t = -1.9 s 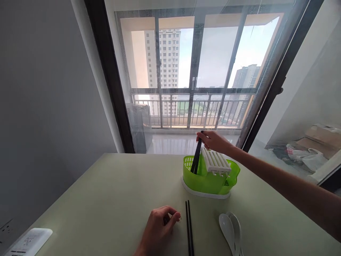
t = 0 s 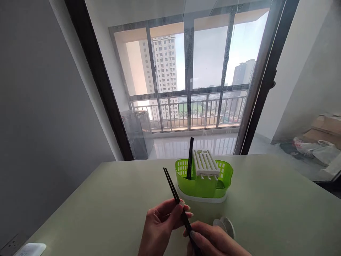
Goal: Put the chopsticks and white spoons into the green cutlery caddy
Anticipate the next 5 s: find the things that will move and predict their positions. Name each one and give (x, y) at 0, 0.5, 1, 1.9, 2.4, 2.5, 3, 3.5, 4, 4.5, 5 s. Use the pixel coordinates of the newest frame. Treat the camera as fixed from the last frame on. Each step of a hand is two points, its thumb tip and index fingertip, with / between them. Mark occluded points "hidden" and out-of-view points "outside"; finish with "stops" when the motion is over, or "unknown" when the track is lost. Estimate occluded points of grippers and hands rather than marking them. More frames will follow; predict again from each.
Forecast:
pair of black chopsticks: (180, 206) (187, 199) (197, 199) (161, 146) (185, 156) stops
white soup spoon: (230, 229) (230, 229) (230, 229) (230, 229) (230, 229) (230, 229) (230, 229) (230, 229) (230, 229) (230, 229) (233, 242)
left hand: (183, 205)/(185, 204) (187, 193)/(186, 190) (196, 191)/(195, 190) (162, 142)/(157, 142) (192, 154)/(187, 154) (193, 154)/(187, 154) (194, 156)/(188, 155) (167, 148)/(166, 153) (169, 177)/(167, 185) (171, 178)/(170, 187) (172, 181)/(171, 189)
right hand: (191, 233)/(182, 244) (203, 213)/(195, 228) (212, 212)/(202, 211) (240, 192)/(231, 204) (235, 190)/(232, 202) (233, 190)/(232, 202) (232, 190)/(232, 203) (230, 189)/(231, 204) (217, 202)/(222, 213) (223, 216)/(221, 218) (224, 220)/(223, 214)

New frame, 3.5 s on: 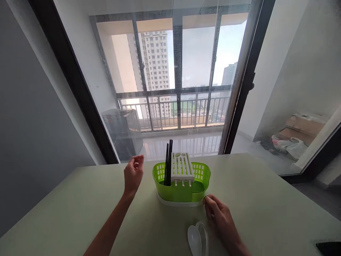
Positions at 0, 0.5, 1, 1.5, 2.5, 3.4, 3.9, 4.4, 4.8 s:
white soup spoon: (204, 239) (204, 239) (204, 239) (207, 252) (200, 247) (163, 176) (164, 185) (167, 185) (167, 185)
left hand: (145, 155)/(145, 159) (147, 185)/(146, 194) (149, 187)/(149, 195) (150, 190)/(150, 198) (150, 191)/(151, 199) stops
right hand: (207, 196)/(208, 211) (194, 210)/(199, 220) (199, 225)/(199, 226) (201, 228)/(201, 221) (208, 218)/(212, 237) (170, 174)/(167, 170) (171, 183)/(166, 183) (175, 184)/(169, 185) (164, 211)/(156, 211)

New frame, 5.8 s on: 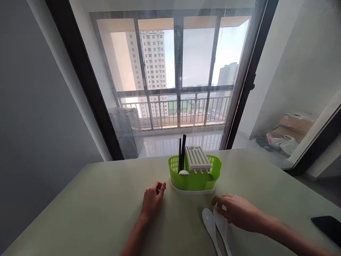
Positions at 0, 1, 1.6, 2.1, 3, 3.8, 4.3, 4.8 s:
white soup spoon: (222, 226) (190, 152) (170, 164) (173, 168) (176, 171) stops
white soup spoon: (210, 227) (210, 227) (210, 227) (210, 227) (211, 227) (176, 223) (183, 146) (167, 153)
right hand: (221, 210)/(213, 209) (204, 140)/(200, 137) (175, 163)/(173, 164) (177, 170)/(174, 170) (215, 242)/(227, 255) (177, 242)/(190, 250) (183, 142)/(189, 151) (175, 154)/(178, 156)

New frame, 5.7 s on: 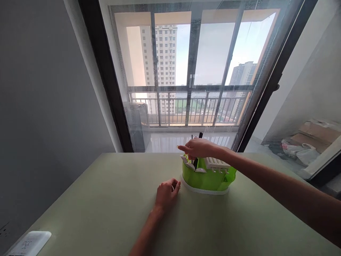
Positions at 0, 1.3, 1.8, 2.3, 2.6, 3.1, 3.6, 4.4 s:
green cutlery caddy: (208, 176) (240, 168) (247, 166) stops
right hand: (176, 148)/(190, 161) (225, 143)/(226, 147) (222, 152)/(222, 154) (197, 188)/(200, 199) stops

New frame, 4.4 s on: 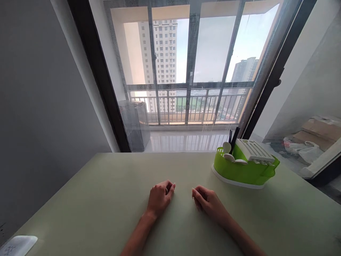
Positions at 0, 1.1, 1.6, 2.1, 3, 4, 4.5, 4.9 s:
green cutlery caddy: (245, 168) (245, 168) (245, 168) (244, 168) (217, 171) (189, 183) (190, 184) (191, 185)
left hand: (174, 184)/(173, 193) (174, 185)/(174, 193) (174, 185)/(173, 193) (174, 185)/(173, 193) (175, 185)/(174, 193) (155, 173)/(166, 174) (162, 175)/(170, 187) (163, 176)/(170, 187)
right hand: (192, 190)/(195, 201) (264, 185)/(263, 190) (272, 185)/(279, 174) (263, 185)/(263, 173) (235, 189)/(233, 178) (209, 201)/(205, 191) (213, 201)/(208, 195) (215, 200)/(213, 195)

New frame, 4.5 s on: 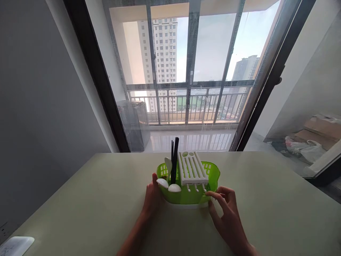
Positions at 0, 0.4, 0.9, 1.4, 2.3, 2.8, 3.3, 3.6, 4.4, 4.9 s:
bundle of black chopsticks: hidden hidden hidden (175, 160) (156, 146) (121, 184) (98, 226) (96, 230) (95, 228) (95, 227)
left hand: (159, 176)/(168, 188) (161, 177)/(169, 187) (156, 149)/(168, 154) (182, 147)/(181, 150) (144, 123)/(146, 128) (120, 153)/(119, 155) (122, 190)/(118, 197) (124, 200)/(115, 205) (115, 209)/(112, 201) (115, 207)/(109, 197)
right hand: (211, 202)/(206, 196) (213, 201)/(211, 196) (201, 220)/(216, 230) (201, 218)/(210, 225) (201, 216)/(210, 223) stops

